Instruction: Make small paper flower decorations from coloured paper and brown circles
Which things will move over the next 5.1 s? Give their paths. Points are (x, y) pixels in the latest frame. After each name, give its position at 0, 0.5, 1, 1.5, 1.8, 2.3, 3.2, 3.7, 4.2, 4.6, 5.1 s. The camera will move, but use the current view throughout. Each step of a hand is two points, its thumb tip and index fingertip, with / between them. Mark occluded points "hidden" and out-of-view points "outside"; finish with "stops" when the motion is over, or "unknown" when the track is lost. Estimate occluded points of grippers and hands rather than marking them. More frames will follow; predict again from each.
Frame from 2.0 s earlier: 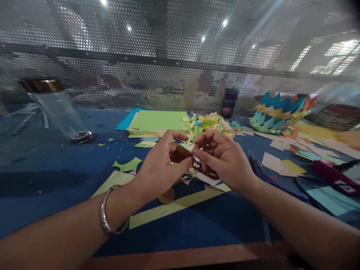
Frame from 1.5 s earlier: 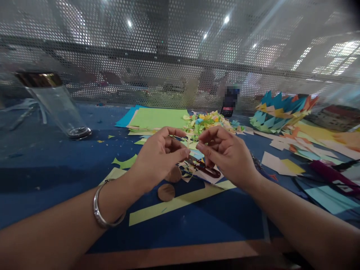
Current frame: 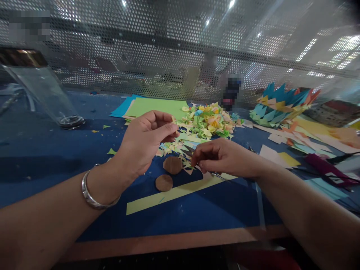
thin blue paintbrush: hidden (205, 132) (225, 116) (213, 121) (213, 120) (215, 121) (219, 126) (217, 130) (218, 130) (220, 133) (219, 136)
thin pale yellow paper strip: (175, 124) (173, 121) (174, 124) (183, 133) (186, 135) (188, 139) (183, 139) (185, 140) (186, 137) (186, 138) (186, 141)
left hand: (180, 125)/(176, 122) (179, 122)/(174, 120) (181, 126)/(178, 128) (188, 134)/(183, 134) (182, 123)/(182, 134) (190, 129)/(186, 141) (189, 131)/(187, 137) (192, 137)/(188, 133) (192, 136)/(192, 127) (190, 139)/(189, 131) (189, 145)/(185, 136)
right hand: (201, 166)/(194, 170) (202, 135)/(201, 134) (234, 114)/(228, 114) (219, 118)/(213, 118) (221, 116)/(215, 118) (223, 116)/(220, 118) (213, 123)/(212, 133) (209, 128)/(211, 138) (211, 128)/(211, 137) (208, 133)/(209, 138) (205, 136)/(206, 143)

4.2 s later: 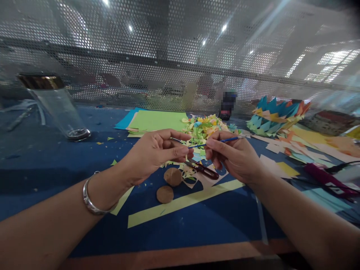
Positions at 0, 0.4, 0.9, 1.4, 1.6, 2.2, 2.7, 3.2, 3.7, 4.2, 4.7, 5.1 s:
thin blue paintbrush: (215, 143) (217, 145) (216, 148) (217, 148) (219, 148) (219, 146) (220, 143) (222, 143) (221, 144) (221, 145) (222, 154) (219, 161)
thin pale yellow paper strip: (186, 149) (187, 150) (187, 153) (186, 153) (187, 151) (184, 147) (178, 141) (173, 137) (175, 139) (176, 138) (177, 139) (178, 142)
left hand: (192, 149)/(191, 140) (190, 151)/(190, 143) (190, 157)/(186, 148) (188, 154)/(185, 147) (189, 151)/(186, 142) (186, 147)/(184, 140) (182, 142)/(178, 136) (179, 139)/(175, 133) (182, 142)/(176, 135) (183, 142)/(178, 135) (185, 146)/(180, 135) (183, 145)/(177, 133)
right hand: (209, 141)/(210, 149) (206, 146)/(208, 150) (204, 148)/(205, 154) (203, 150)/(205, 154) (206, 149)/(205, 151) (207, 146)/(208, 151) (209, 143)/(210, 149) (210, 142)/(210, 147) (207, 144)/(208, 150) (207, 144)/(208, 150) (204, 152)/(204, 155) (201, 156)/(200, 157)

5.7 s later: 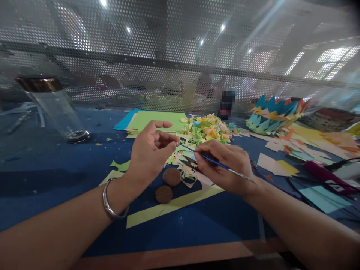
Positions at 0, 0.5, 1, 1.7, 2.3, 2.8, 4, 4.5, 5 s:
thin blue paintbrush: (214, 162) (215, 162) (225, 156) (215, 157) (215, 156) (221, 154) stops
thin pale yellow paper strip: (177, 141) (176, 140) (181, 145) (190, 148) (187, 148) (190, 153) (188, 152) (189, 152) (189, 155)
left hand: (178, 143)/(174, 127) (176, 141)/(172, 124) (184, 144)/(174, 130) (193, 151)/(182, 133) (193, 151)/(184, 132) (198, 157)/(188, 141) (192, 154)/(188, 144) (194, 158)/(191, 144) (190, 157)/(187, 153)
right hand: (198, 156)/(197, 156) (199, 157)/(198, 156) (207, 147)/(203, 156) (195, 159)/(194, 152) stops

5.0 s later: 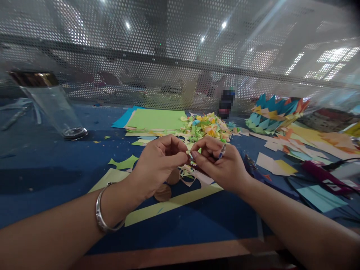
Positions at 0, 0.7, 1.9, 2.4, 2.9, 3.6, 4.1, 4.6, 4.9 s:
thin blue paintbrush: (220, 155) (221, 157) (222, 155) (216, 148) (206, 149) (196, 149) hidden hidden hidden
thin pale yellow paper strip: (188, 154) (189, 153) (189, 154) (170, 142) (167, 147) hidden hidden hidden hidden
small green paper cutout: hidden hidden hidden hidden hidden (154, 158) (177, 150) (184, 152) (185, 151)
left hand: (190, 156)/(186, 151) (191, 157)/(189, 158) (191, 153)/(187, 155) (181, 152)/(178, 143) (170, 156)/(174, 153) (156, 158)/(156, 156) (179, 146)/(176, 147) (183, 150)/(182, 151) (183, 151)/(182, 151)
right hand: (194, 156)/(192, 156) (195, 157)/(194, 155) (196, 155)/(196, 153) (196, 150)/(197, 151) (193, 155)/(195, 155) (199, 153)/(198, 149) (192, 151)/(192, 152) (188, 157)/(189, 153) (188, 158)/(188, 153)

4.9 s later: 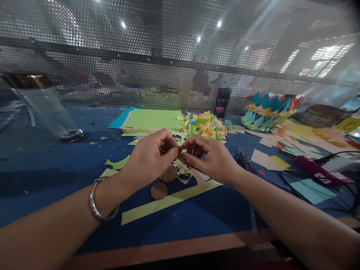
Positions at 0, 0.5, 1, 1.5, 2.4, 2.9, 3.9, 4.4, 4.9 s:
thin pale yellow paper strip: hidden hidden (182, 155) (174, 151) (178, 150) hidden hidden hidden (172, 155)
small green paper cutout: (180, 150) (182, 153) (186, 154) (188, 153) (183, 154) (184, 157) (184, 154) (179, 159) (177, 174)
left hand: (177, 150)/(176, 150) (179, 152)/(177, 151) (186, 157)/(182, 155) (185, 155)/(183, 152) (179, 154)/(176, 157) (180, 159)/(177, 158) (182, 155)/(180, 154) (178, 158)/(178, 155) (179, 168)/(183, 161)
right hand: (182, 156)/(183, 152) (186, 156)/(184, 151) (190, 159)/(185, 151) (191, 158)/(186, 152) (189, 160)/(184, 157) (188, 160)/(185, 160) (189, 157)/(188, 156) (187, 163)/(183, 165) (185, 177)/(175, 173)

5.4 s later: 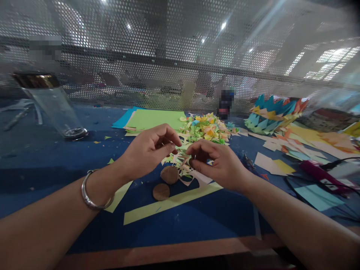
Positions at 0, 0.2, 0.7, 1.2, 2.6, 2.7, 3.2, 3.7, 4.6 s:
thin pale yellow paper strip: (179, 149) (181, 154) (182, 154) (182, 154) (186, 155) (186, 155) hidden hidden hidden
small green paper cutout: (186, 160) (188, 155) (189, 153) (190, 154) (189, 155) (189, 155) (186, 157) (187, 156) (188, 159)
left hand: (177, 147)/(180, 145) (177, 151)/(183, 154) (176, 153)/(183, 153) (177, 154)/(184, 152) (184, 156)/(185, 154) (183, 156)/(185, 155) (181, 157)/(184, 159) (183, 158)/(181, 158) (179, 161)/(183, 162)
right hand: (191, 163)/(188, 158) (192, 158)/(190, 153) (193, 156)/(191, 151) (194, 157)/(192, 151) (193, 158)/(191, 153) (193, 158)/(190, 153) (191, 160)/(188, 156) (190, 160)/(188, 159) (190, 161)/(187, 161)

